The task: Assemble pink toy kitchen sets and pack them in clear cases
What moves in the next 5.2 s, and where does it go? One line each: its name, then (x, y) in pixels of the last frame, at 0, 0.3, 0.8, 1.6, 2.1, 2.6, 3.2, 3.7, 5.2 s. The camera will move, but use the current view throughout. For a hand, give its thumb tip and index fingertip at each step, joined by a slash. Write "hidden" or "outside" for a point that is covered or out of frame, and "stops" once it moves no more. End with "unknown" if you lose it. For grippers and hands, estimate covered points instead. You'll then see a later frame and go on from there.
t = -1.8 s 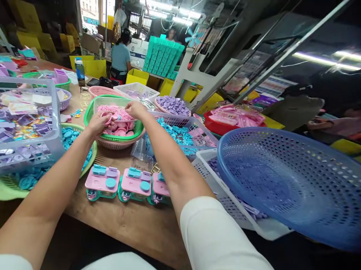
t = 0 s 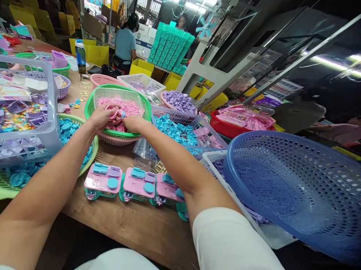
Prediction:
small pink toy dish: hidden hidden hidden (173, 228) (168, 222) (164, 217) (164, 231) (158, 233) (172, 248)
right hand: (128, 129)/(125, 127) (130, 132)/(129, 132) (127, 129)/(129, 126) (165, 224)/(167, 229) (187, 235)/(181, 234) (178, 239)/(174, 238) (176, 240)/(171, 236) (181, 258)/(176, 243) (176, 257)/(172, 252)

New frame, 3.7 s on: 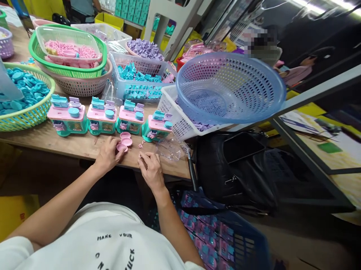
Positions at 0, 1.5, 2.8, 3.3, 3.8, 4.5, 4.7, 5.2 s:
small pink toy dish: (121, 147) (133, 153) (151, 123) (156, 122) stops
small pink toy dish: hidden hidden hidden hidden hidden (126, 143) (123, 150) (124, 148)
left hand: (125, 148)/(122, 143) (131, 154)/(130, 155) (150, 125)/(150, 128) (145, 133)/(154, 125) (132, 141)/(135, 139) (126, 146)/(126, 147) (126, 153)/(123, 153) (124, 150)/(125, 146)
right hand: (141, 160)/(138, 154) (134, 156)/(134, 158) (158, 124)/(157, 126) (155, 123)/(154, 127) (149, 142)/(144, 142) (139, 144)/(139, 149) (136, 148)/(138, 152) (137, 149)/(136, 151)

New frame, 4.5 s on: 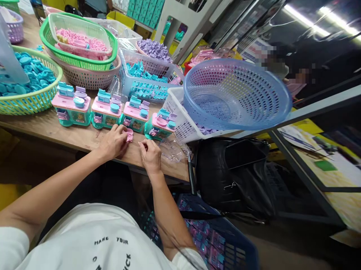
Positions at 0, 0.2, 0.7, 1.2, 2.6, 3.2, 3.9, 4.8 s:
small pink toy dish: (128, 138) (124, 145) (126, 144) (117, 142) (125, 128) (132, 113) stops
left hand: (128, 142)/(127, 143) (127, 148)/(124, 148) (125, 145)/(126, 142) (119, 141)/(123, 138) (125, 125)/(124, 127) (127, 138)/(131, 135) (127, 143)/(126, 144) (123, 143)/(123, 139)
right hand: (141, 141)/(140, 146) (138, 144)/(139, 149) (138, 146)/(137, 148) (129, 147)/(129, 150) (121, 136)/(122, 132) (133, 114)/(132, 119) (145, 144)/(141, 141) (135, 149)/(133, 152)

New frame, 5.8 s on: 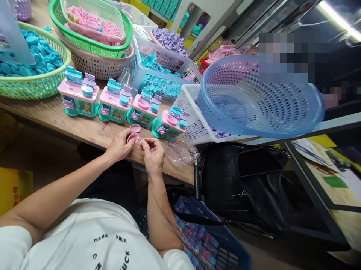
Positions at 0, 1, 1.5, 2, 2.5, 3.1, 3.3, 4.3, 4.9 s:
small pink toy dish: (132, 138) (130, 140) (131, 141) (133, 143) (127, 141) (109, 102) (111, 102) (107, 100) (107, 100)
small pink toy dish: (135, 128) (135, 128) (135, 128) (135, 128) (135, 128) (135, 128) (135, 128) (131, 131) (132, 135)
left hand: (137, 138)/(136, 140) (133, 138)/(131, 138) (131, 141)/(131, 142) (130, 144)/(133, 146) (127, 138)/(127, 140) (98, 99)/(106, 93) (102, 102)/(109, 102) (131, 133)/(131, 134) (132, 140)/(135, 132)
right hand: (142, 140)/(143, 141) (137, 140)/(138, 142) (135, 141)/(137, 143) (135, 143)/(136, 142) (130, 138)/(129, 140) (111, 101)/(112, 104) (112, 101)/(113, 106) (139, 142)/(136, 142) unknown

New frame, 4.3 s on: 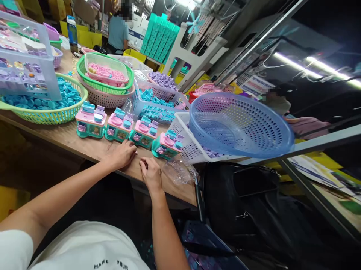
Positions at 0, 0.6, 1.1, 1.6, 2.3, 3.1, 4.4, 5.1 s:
small pink toy dish: (135, 152) (137, 156) (138, 159) (137, 157) (137, 158) (133, 154) (133, 153) (120, 150)
left hand: (136, 154)/(135, 155) (136, 160)/(138, 153) (138, 160)/(140, 158) (137, 159)/(139, 157) (135, 161)/(139, 158) (134, 152)/(137, 154) (134, 151)/(134, 151) (119, 145)/(117, 148)

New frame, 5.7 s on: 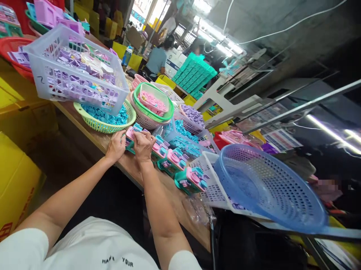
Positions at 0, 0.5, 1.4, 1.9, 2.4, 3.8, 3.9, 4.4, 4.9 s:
pink and teal toy kitchen set: (192, 181) (192, 181) (192, 181) (192, 181) (192, 181) (198, 175) (195, 175) (190, 184) (203, 198)
clear plastic case: (197, 209) (197, 209) (197, 209) (202, 206) (198, 199) (190, 200) (187, 200) (195, 224) (214, 200)
small pink toy dish: (195, 178) (195, 178) (195, 178) (195, 178) (195, 178) hidden hidden (201, 188) (212, 203)
small pink toy dish: (134, 135) (134, 135) (138, 134) (144, 126) stops
left hand: (124, 136)/(128, 132) (124, 140)/(129, 134) (127, 141)/(131, 138) (154, 167)/(156, 163) (210, 193)/(198, 187) (205, 179)/(218, 167) (203, 179)/(213, 168) (197, 199)/(204, 169) (202, 216)/(204, 178)
right hand: (134, 134)/(132, 134) (134, 136)/(131, 134) (134, 138)/(132, 134) (188, 196)/(194, 194) (199, 207)/(217, 203) (186, 210)/(201, 187) (182, 215)/(198, 190) (196, 240)/(206, 207) (207, 203)/(225, 180)

